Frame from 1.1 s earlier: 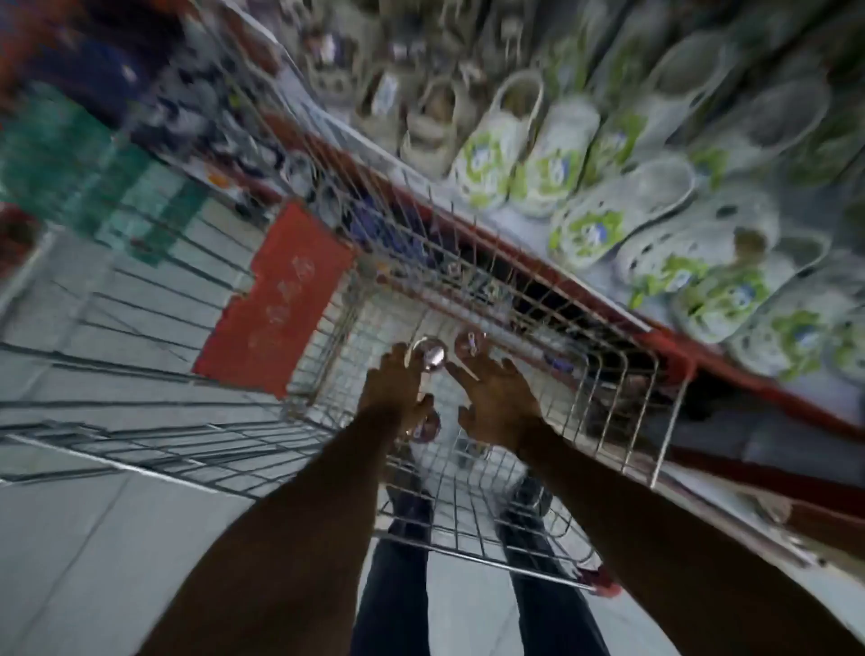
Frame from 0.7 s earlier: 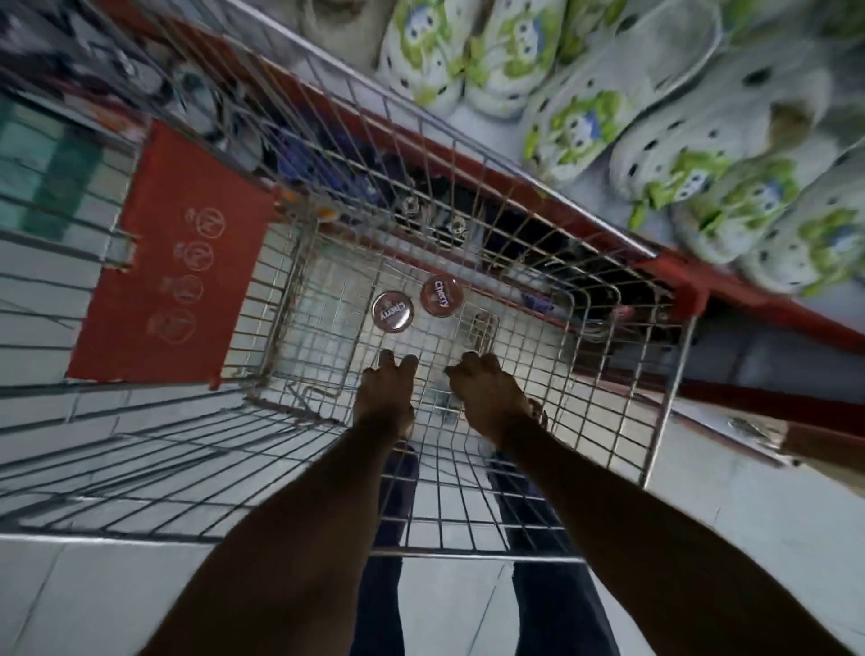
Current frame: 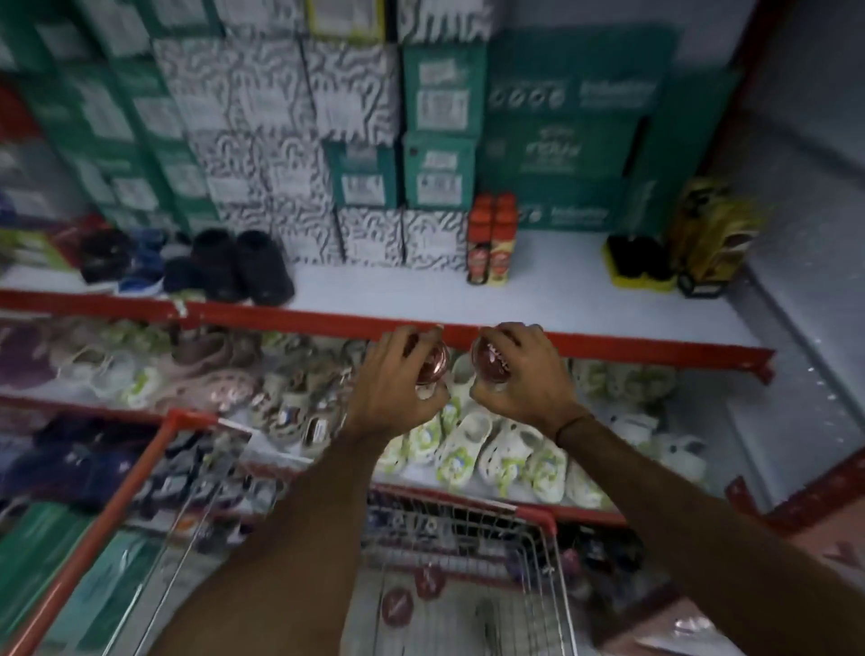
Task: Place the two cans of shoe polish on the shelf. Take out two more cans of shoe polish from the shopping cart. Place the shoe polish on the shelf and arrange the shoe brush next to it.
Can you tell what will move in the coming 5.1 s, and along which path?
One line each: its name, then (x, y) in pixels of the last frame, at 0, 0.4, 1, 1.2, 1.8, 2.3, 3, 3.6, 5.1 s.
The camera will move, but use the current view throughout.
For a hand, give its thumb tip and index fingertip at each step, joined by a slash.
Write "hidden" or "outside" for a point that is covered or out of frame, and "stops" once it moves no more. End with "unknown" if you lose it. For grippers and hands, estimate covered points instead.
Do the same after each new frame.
round dark red shoe polish tin: (431, 365) (543, 295) (547, 247) stops
round dark red shoe polish tin: (491, 361) (588, 300) (574, 254) (575, 252) stops
round dark red shoe polish tin: (396, 606) (396, 606) (396, 606) (396, 606) (396, 606) (396, 606) (366, 600) (341, 341) (552, 268)
round dark red shoe polish tin: (428, 580) (428, 580) (428, 580) (428, 580) (428, 580) (428, 580) (398, 583) (388, 319) (584, 270)
left hand: (444, 385)/(435, 335) (543, 316)/(536, 294) (558, 264)/(561, 240) (558, 263)/(558, 235) (506, 308)/(505, 298) (404, 582)/(396, 556) (356, 607)/(349, 573) (356, 357)/(342, 319) (563, 287)/(556, 263)
right hand: (486, 382)/(494, 333) (589, 304)/(603, 293) (580, 262)/(573, 243) (584, 259)/(579, 234) (530, 316)/(536, 310) (437, 582)/(430, 551) (392, 585)/(393, 569) (386, 336)/(399, 305) (592, 288)/(595, 272)

